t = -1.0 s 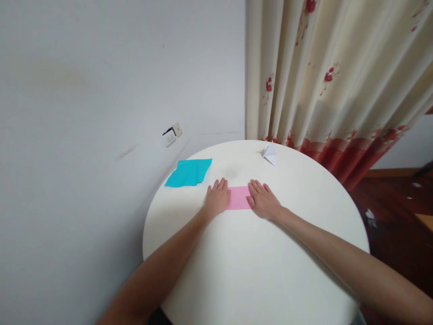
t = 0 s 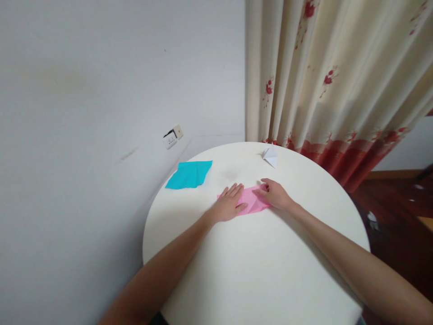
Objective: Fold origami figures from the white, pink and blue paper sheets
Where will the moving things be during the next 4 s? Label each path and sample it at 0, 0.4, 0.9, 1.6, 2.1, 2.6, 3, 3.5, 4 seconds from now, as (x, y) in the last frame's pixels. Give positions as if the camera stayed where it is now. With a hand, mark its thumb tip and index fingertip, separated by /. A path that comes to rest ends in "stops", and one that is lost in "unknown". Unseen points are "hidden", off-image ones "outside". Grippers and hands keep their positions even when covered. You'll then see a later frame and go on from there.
pink paper sheet: (249, 200) (243, 201) (239, 199) (237, 202) (236, 204) (249, 198) (247, 199) (243, 201) (246, 198)
left hand: (246, 204)/(245, 187) (239, 192)/(239, 187) (235, 188)/(235, 189) (234, 190)/(236, 187) (236, 190)/(236, 191) (249, 206)/(252, 192) (247, 204)/(249, 190) (239, 200)/(239, 187) (245, 201)/(249, 190)
right hand: (258, 189)/(260, 181) (256, 188)/(256, 189) (254, 190)/(256, 195) (260, 188)/(254, 186) (257, 186)/(254, 190) (261, 191)/(258, 183) (249, 201)/(249, 188) (253, 197)/(254, 185) (250, 197)/(247, 185)

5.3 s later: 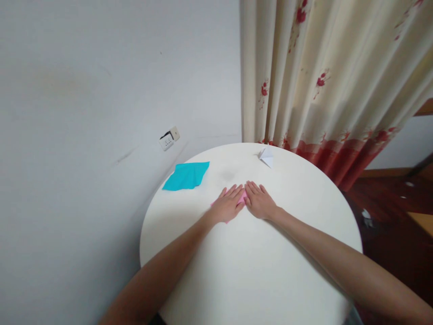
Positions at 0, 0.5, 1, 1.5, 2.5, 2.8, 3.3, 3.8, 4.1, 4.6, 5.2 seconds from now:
left hand: (244, 203)/(245, 189) (236, 198)/(230, 187) (244, 202)/(246, 190) (244, 203)/(247, 192) (243, 202)/(237, 189) (242, 202)/(239, 189) (241, 201)/(240, 190) (242, 201)/(242, 189) (242, 202)/(242, 190) (244, 204)/(247, 194) (241, 202)/(237, 188)
right hand: (246, 198)/(246, 185) (245, 197)/(246, 185) (245, 198)/(245, 185) (262, 188)/(266, 178) (248, 195)/(255, 183) (259, 189)/(265, 178) (243, 199)/(243, 187) (252, 193)/(256, 182) (262, 189)/(261, 180) (255, 188)/(248, 180) unknown

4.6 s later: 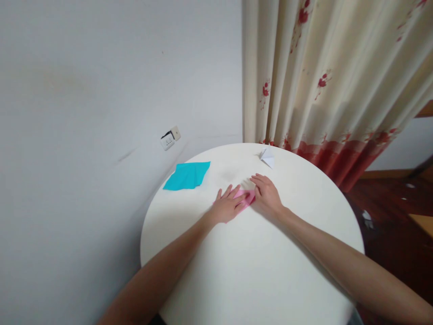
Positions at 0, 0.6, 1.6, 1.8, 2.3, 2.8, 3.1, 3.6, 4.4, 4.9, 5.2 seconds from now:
pink paper sheet: (245, 199) (239, 201) (228, 214) (228, 214) (234, 213) (241, 196) (244, 190) (249, 188) (249, 190) stops
left hand: (245, 204)/(248, 194) (242, 202)/(238, 188) (234, 200)/(229, 195) (233, 199)/(231, 195) (240, 193)/(239, 199) (234, 185)/(234, 183) (234, 186)/(232, 174) (244, 198)/(240, 182) (244, 193)/(249, 195) (246, 195)/(248, 200) (241, 192)/(245, 195)

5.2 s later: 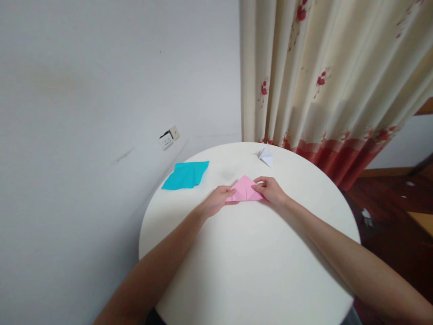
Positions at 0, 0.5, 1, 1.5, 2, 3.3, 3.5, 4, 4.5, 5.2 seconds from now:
pink paper sheet: (244, 190) (243, 196) (245, 201) (243, 196) (244, 195) (239, 198) (239, 198) (243, 195) stops
left hand: (239, 190)/(243, 193) (236, 195)/(235, 189) (242, 205)/(249, 194) (242, 204)/(246, 191) (242, 208)/(249, 198) (238, 215)/(241, 191) (236, 216)/(239, 190) (242, 201)/(245, 189) stops
right hand: (251, 186)/(252, 186) (252, 192)/(251, 188) (250, 191)/(250, 185) (245, 195)/(245, 184) (260, 187)/(263, 177) (244, 197)/(247, 183) unknown

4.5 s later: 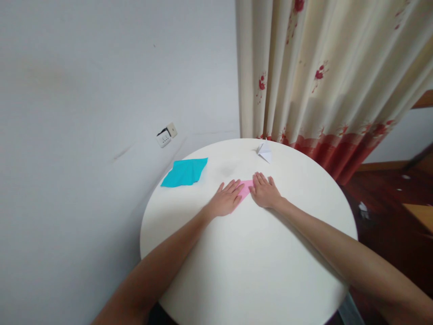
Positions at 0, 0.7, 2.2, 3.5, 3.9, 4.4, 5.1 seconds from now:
left hand: (241, 196)/(245, 185) (241, 196)/(243, 184) (239, 206)/(237, 184) (238, 208)/(237, 184) (236, 196)/(232, 181) (243, 197)/(246, 184) (243, 197)/(244, 182)
right hand: (251, 186)/(254, 175) (245, 190)/(245, 179) stops

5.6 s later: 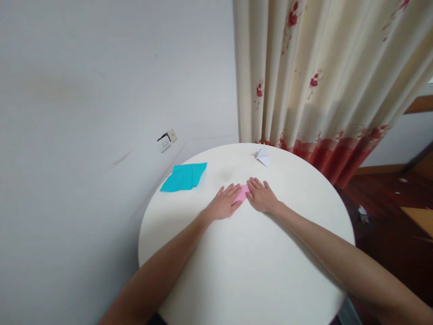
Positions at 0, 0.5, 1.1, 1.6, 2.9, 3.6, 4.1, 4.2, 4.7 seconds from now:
right hand: (247, 192)/(248, 181) (254, 185)/(255, 175) (243, 197)/(244, 185) (243, 197)/(243, 185) (248, 197)/(243, 186) (249, 192)/(243, 188) (248, 192)/(240, 190) (249, 191)/(241, 188) (250, 188)/(243, 182)

